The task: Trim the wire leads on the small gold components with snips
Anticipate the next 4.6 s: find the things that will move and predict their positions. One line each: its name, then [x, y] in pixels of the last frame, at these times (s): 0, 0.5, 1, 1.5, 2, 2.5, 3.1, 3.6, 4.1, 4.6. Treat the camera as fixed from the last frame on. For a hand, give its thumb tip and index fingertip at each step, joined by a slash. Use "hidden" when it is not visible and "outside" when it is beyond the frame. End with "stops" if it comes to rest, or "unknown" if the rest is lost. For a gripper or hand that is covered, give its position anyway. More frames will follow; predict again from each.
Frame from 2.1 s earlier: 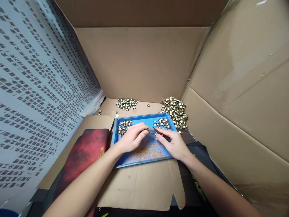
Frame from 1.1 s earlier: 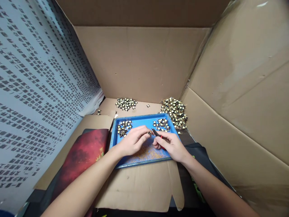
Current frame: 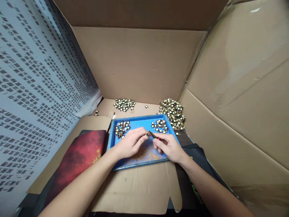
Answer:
red and black snips: [157, 137] [159, 134] [162, 136] [162, 136] [162, 133] [159, 136] [158, 136] [157, 138] stops
small gold component: [148, 134] [147, 131] [151, 133] [152, 137] [150, 133] [145, 129] [148, 131] [150, 134] [150, 133] [150, 151]
left hand: [149, 137]/[149, 141] [147, 130]/[150, 133] [152, 131]/[147, 142] [152, 135]/[156, 134] [151, 134]/[152, 138] [147, 131]/[150, 127] [150, 132]/[148, 130] [152, 134]/[152, 133] [150, 132]/[155, 133] [152, 134]/[156, 136]
right hand: [153, 139]/[147, 135] [154, 136]/[150, 132] [153, 138]/[153, 138] [155, 137]/[154, 140] [156, 136]/[154, 133] [155, 137]/[150, 135] [154, 138]/[149, 135] [153, 139]/[149, 139] [153, 140]/[148, 137] [153, 140]/[148, 135]

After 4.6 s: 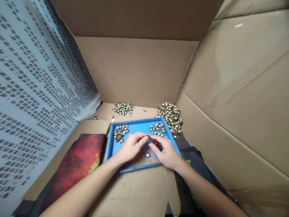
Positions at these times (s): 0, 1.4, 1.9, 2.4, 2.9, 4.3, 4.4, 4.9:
red and black snips: [154, 142] [160, 137] [158, 140] [156, 143] [160, 142] [159, 139] stops
small gold component: [148, 155] [147, 136] [146, 143] [148, 143] [150, 139] [145, 133] stops
left hand: [150, 138]/[154, 139] [148, 138]/[152, 135] [152, 145]/[146, 144] [147, 146]/[144, 146] [151, 140]/[150, 143] [145, 133]/[149, 134] [145, 133]/[149, 133] [145, 132]/[145, 133]
right hand: [150, 144]/[146, 138] [155, 137]/[152, 135] [150, 143]/[149, 138] [149, 147]/[149, 143] [153, 143]/[152, 144] [155, 140]/[151, 133] stops

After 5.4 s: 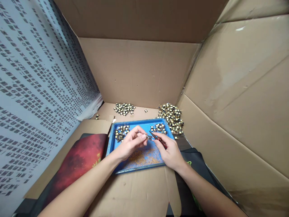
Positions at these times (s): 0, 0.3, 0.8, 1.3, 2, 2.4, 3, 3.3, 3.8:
red and black snips: [158, 139] [166, 134] [161, 138] [156, 140] [157, 140] [157, 140] [157, 138] [159, 137] [156, 141]
left hand: [146, 136]/[145, 135] [146, 136]/[145, 136] [148, 138]/[145, 138] [144, 132]/[141, 133] [146, 136]/[144, 136] [147, 137]/[145, 137] [149, 141]/[146, 140] [148, 137]/[146, 136] [145, 134]/[144, 134]
right hand: [156, 140]/[152, 134] [162, 134]/[159, 128] [158, 138]/[154, 132] [155, 143]/[150, 135] [156, 143]/[151, 134] [156, 143]/[151, 134] [157, 139]/[152, 130] [158, 138]/[154, 130] [154, 144]/[150, 135]

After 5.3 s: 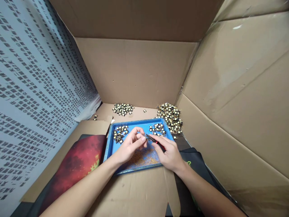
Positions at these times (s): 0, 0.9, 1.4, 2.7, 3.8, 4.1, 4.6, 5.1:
red and black snips: [155, 142] [154, 142] [154, 142] [162, 133] [161, 137] [157, 140] [156, 141] [155, 141]
small gold component: [145, 137] [145, 138] [145, 138] [148, 145] [147, 140] [144, 137] stops
left hand: [146, 137]/[144, 136] [147, 139]/[144, 138] [146, 139]/[144, 137] [147, 143]/[145, 141] [146, 141]/[144, 140] [144, 138]/[143, 137] stops
right hand: [154, 144]/[149, 136] [153, 144]/[147, 135] [153, 143]/[147, 135] [156, 138]/[152, 130] [159, 139]/[154, 129] [157, 140]/[153, 132] [154, 144]/[149, 137] [154, 144]/[149, 137]

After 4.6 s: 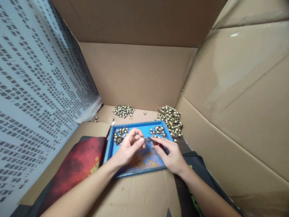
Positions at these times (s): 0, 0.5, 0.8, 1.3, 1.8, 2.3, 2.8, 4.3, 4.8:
red and black snips: [157, 143] [156, 144] [164, 137] [154, 152] [152, 153] [151, 152] [153, 149] [151, 150] [151, 150]
small gold component: [144, 139] [144, 140] [143, 141] [145, 139] [145, 140] [149, 141] [144, 165] hidden hidden
left hand: [144, 140]/[143, 139] [146, 140]/[143, 140] [141, 142]/[139, 141] [145, 143]/[145, 136] [145, 144]/[146, 137] [146, 139]/[146, 140] [142, 153]/[146, 155] [126, 133]/[130, 134] [136, 131]/[138, 131]
right hand: [155, 147]/[150, 139] [155, 147]/[149, 139] [159, 139]/[155, 134] [151, 152]/[145, 147] [149, 155]/[145, 150] [148, 156]/[146, 151] [149, 152]/[146, 146] [143, 140]/[140, 141] [147, 139]/[143, 137]

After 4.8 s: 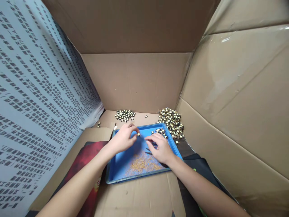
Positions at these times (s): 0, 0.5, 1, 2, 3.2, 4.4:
small gold component: [138, 134] [147, 138] [147, 141] [147, 140] [146, 141] [146, 143]
left hand: [137, 135]/[140, 135] [147, 140]/[147, 139] [148, 142]/[150, 141] [148, 143]/[149, 139] [148, 144]/[146, 142] [148, 145]/[145, 144]
right hand: [148, 142]/[145, 140] [150, 141]/[146, 136] [151, 141]/[145, 139] [151, 141]/[150, 144] [148, 146]/[146, 141] [148, 142]/[147, 144]

